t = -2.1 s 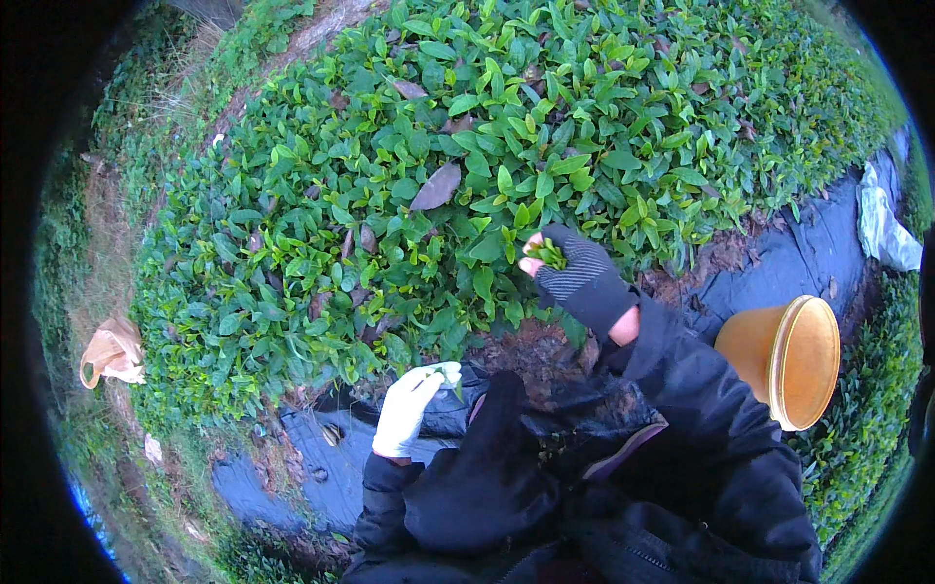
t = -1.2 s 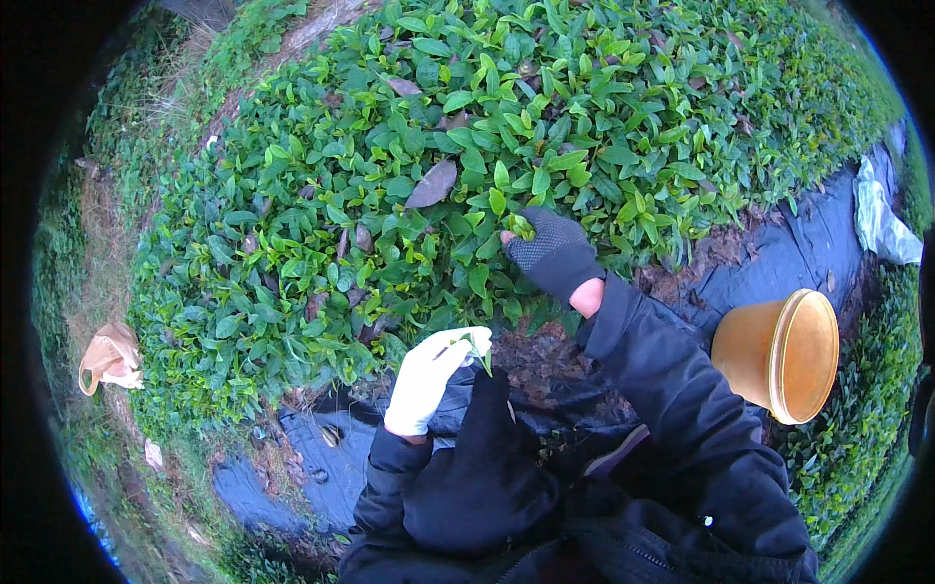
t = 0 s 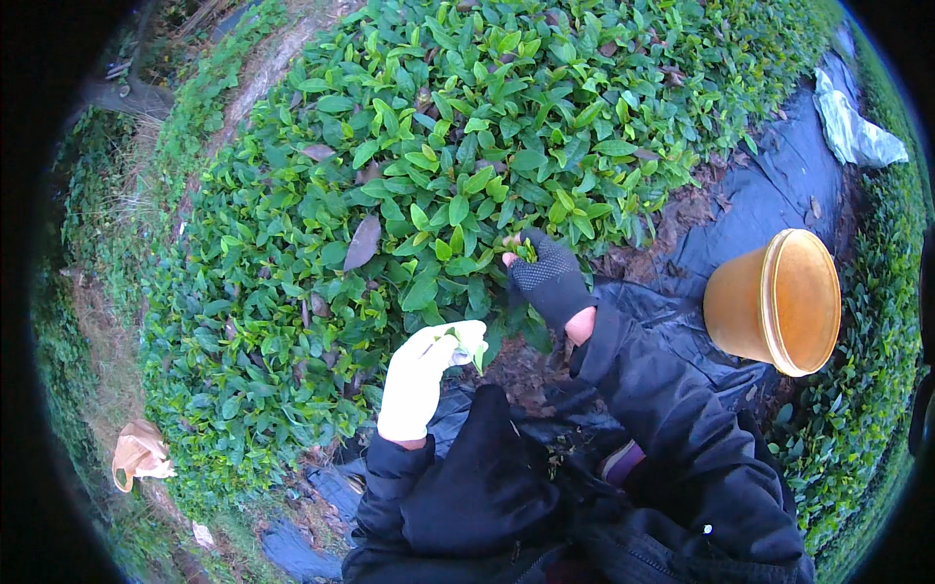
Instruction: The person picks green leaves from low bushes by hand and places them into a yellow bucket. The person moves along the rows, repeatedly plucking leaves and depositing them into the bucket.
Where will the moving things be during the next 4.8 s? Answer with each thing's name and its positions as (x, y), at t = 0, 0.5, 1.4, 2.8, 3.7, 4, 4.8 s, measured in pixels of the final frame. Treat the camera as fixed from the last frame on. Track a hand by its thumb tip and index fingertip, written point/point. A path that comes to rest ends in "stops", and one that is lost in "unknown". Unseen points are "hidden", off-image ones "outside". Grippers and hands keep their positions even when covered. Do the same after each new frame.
bunch of green tea leaves: (524, 251) (535, 259) (552, 272) (589, 208) (735, 252) (840, 292) hidden
small sprig of green tea leaves: (475, 352) (466, 357) (475, 356) (479, 361) (649, 332) hidden hidden
left hand: (448, 340)/(465, 331) (439, 342)/(454, 337) (453, 337)/(468, 332) (457, 343)/(474, 334) (657, 299)/(661, 305) (827, 283)/(825, 258) (642, 221)/(642, 207)
right hand: (505, 261)/(511, 243) (494, 266)/(476, 243) (532, 282)/(540, 292) (576, 214)/(586, 196) (711, 242)/(702, 243) (822, 287)/(835, 278) (688, 208)/(687, 208)

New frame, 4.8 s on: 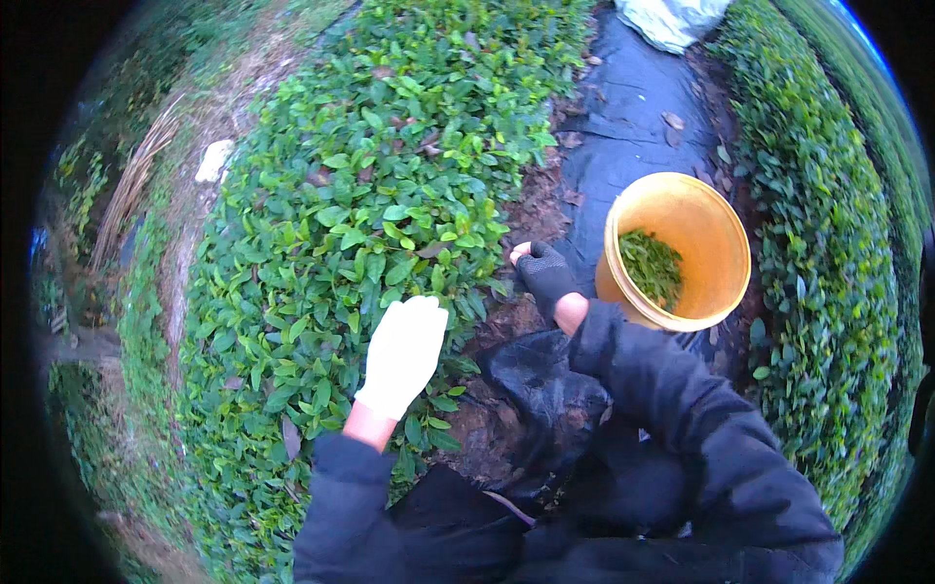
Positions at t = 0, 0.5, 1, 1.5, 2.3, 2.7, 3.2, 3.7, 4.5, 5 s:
bunch of green tea leaves: hidden hidden hidden (471, 188) (475, 189) (479, 153) (467, 151) hidden hidden (484, 101)
left hand: (445, 324)/(442, 310) (384, 357)/(389, 349) (412, 355)/(419, 343) (416, 356)/(423, 344) (411, 351)/(418, 338) (410, 354)/(418, 344) (407, 355)/(414, 345) unknown
right hand: (511, 256)/(511, 254) (487, 224)/(491, 221) (489, 180)/(493, 173) (476, 183)/(473, 182) (470, 191)/(470, 189) (460, 158)/(461, 154) (446, 156)/(448, 156) (521, 167)/(521, 173) (492, 112)/(502, 106) (479, 105)/(488, 97)

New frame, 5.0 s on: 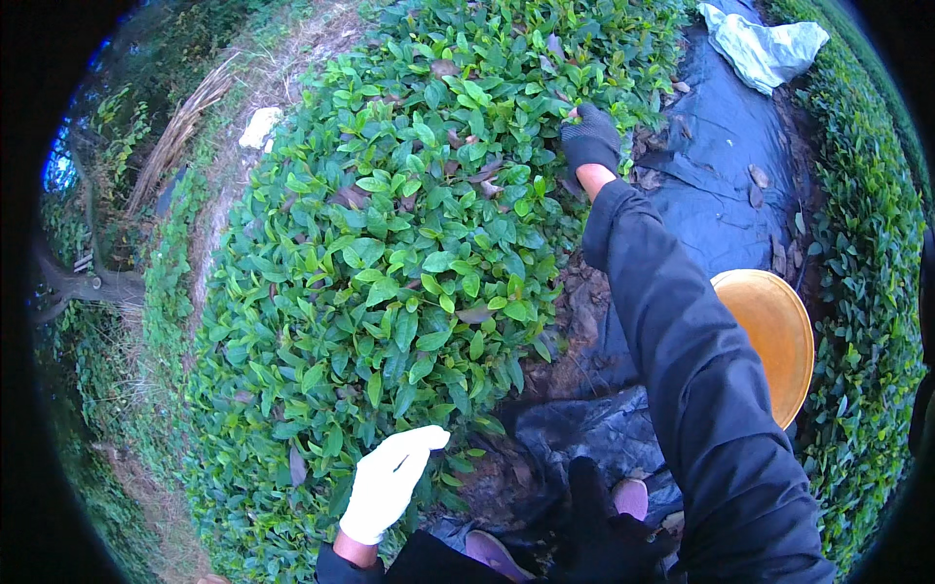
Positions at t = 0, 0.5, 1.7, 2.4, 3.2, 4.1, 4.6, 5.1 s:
bunch of green tea leaves: (573, 118) (561, 168) (562, 292) (583, 339) (449, 293) (409, 306) (401, 253) (393, 246)
left hand: (426, 448)/(439, 436) (440, 444)/(453, 433) (485, 373)/(478, 336) (471, 382)/(466, 345) (434, 404)/(412, 370) (456, 441)/(430, 405) (454, 488)/(436, 455) (443, 499)/(429, 466)
right hand: (566, 123)/(578, 114) (556, 171)/(561, 171) (542, 293)/(548, 285) (568, 331)/(561, 322) (430, 305)/(433, 301) (411, 311)/(402, 293) (390, 266)/(398, 251) (387, 260)/(395, 239)

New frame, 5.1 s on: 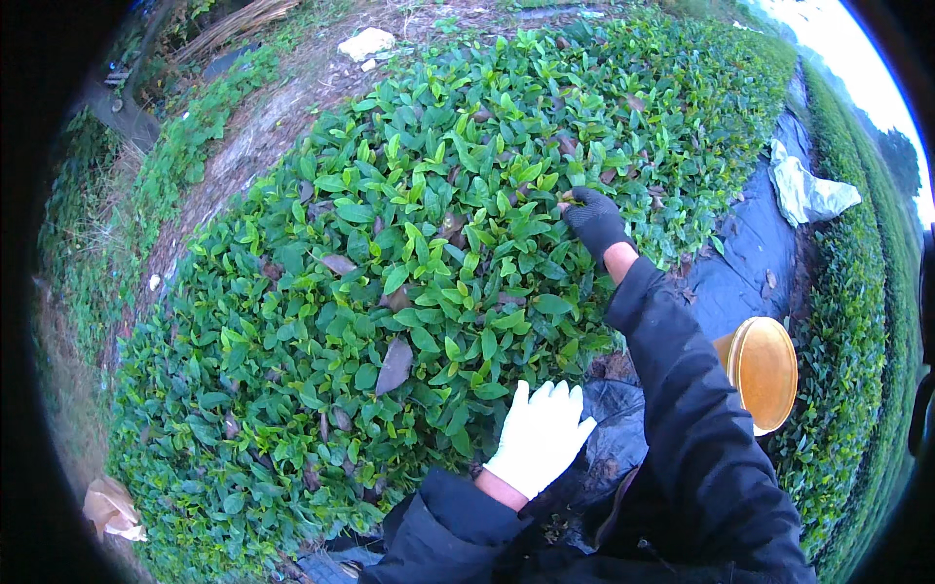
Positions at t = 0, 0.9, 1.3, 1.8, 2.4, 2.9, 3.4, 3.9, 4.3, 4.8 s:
bunch of green tea leaves: (570, 200) (593, 168) (550, 222) (638, 230) (586, 198) (565, 193) (623, 181) (595, 170) (567, 135) (572, 147)
left hand: (591, 422)/(577, 390) (574, 406)/(564, 381) (559, 383)/(549, 361) (589, 382)/(585, 368) (514, 396)/(509, 373) (409, 450)/(410, 433) (431, 422)/(433, 407) (416, 405)/(411, 382) (419, 404)/(418, 388) (417, 410)/(417, 393)
right hand: (563, 208)/(569, 196) (583, 178)/(585, 168) (563, 227)/(560, 220) (625, 235)/(631, 233) (574, 212)/(582, 195) (565, 212)/(560, 195) (608, 190)/(609, 185) (586, 173)/(591, 171) (555, 146)/(558, 139) (562, 165)/(556, 162)

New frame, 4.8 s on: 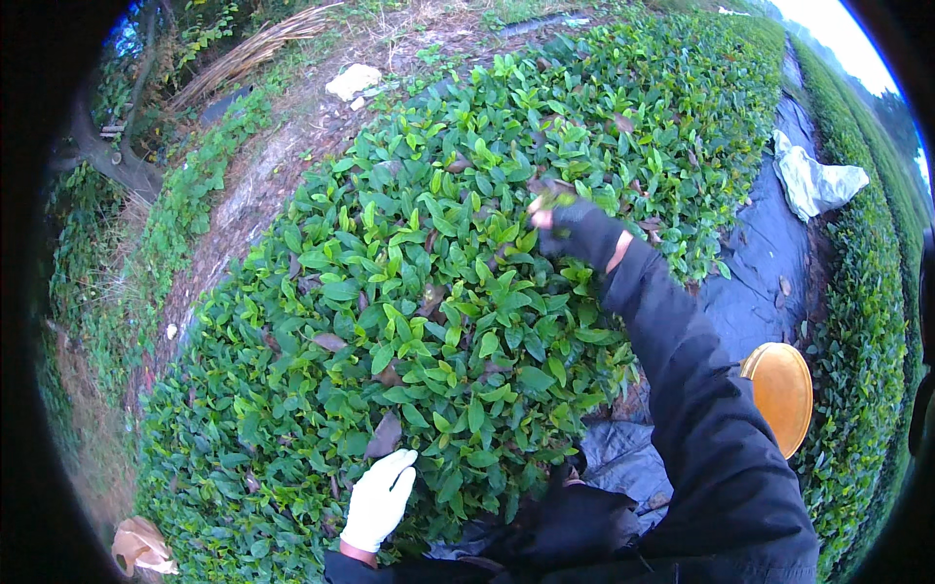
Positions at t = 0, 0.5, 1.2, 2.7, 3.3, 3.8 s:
bunch of green tea leaves: (549, 197) (522, 173) hidden (631, 169) (602, 163) hidden
right hand: (539, 220)/(534, 215) (514, 179)/(519, 171) (537, 183)/(542, 183) (611, 174)/(609, 182) (584, 175)/(583, 178) (590, 139)/(587, 144)

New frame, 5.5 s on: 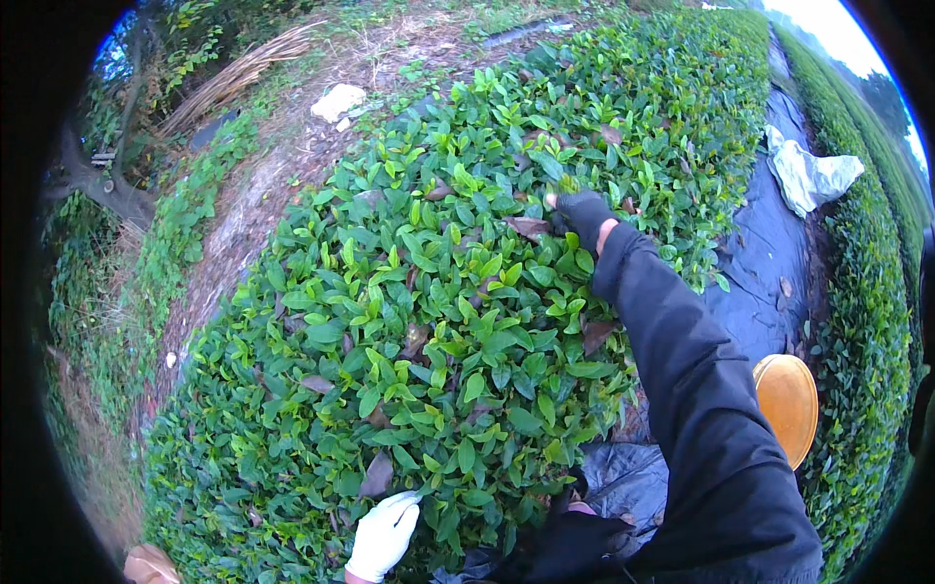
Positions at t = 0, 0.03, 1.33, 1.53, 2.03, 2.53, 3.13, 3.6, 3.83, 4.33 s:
bunch of green tea leaves: (564, 187) (549, 196) (565, 151) (553, 144) (559, 220) (543, 131) (520, 303) (649, 242) (630, 240) (567, 217)
left hand: (425, 507)/(425, 496) (421, 511)/(421, 500) (416, 512)/(416, 502) (408, 516)/(410, 506) (411, 515)/(413, 506) (411, 521)/(413, 509) (413, 522)/(414, 511) (407, 522)/(411, 512) (400, 528)/(404, 516) (405, 532)/(408, 519)
right hand: (558, 213)/(558, 203) (552, 224)/(549, 213) (564, 154)/(564, 155) (542, 156)/(543, 150) (550, 225)/(544, 211) (532, 158)/(533, 151) (519, 327)/(519, 327) (628, 253)/(626, 257) (607, 250)/(612, 252) (561, 228)/(571, 217)

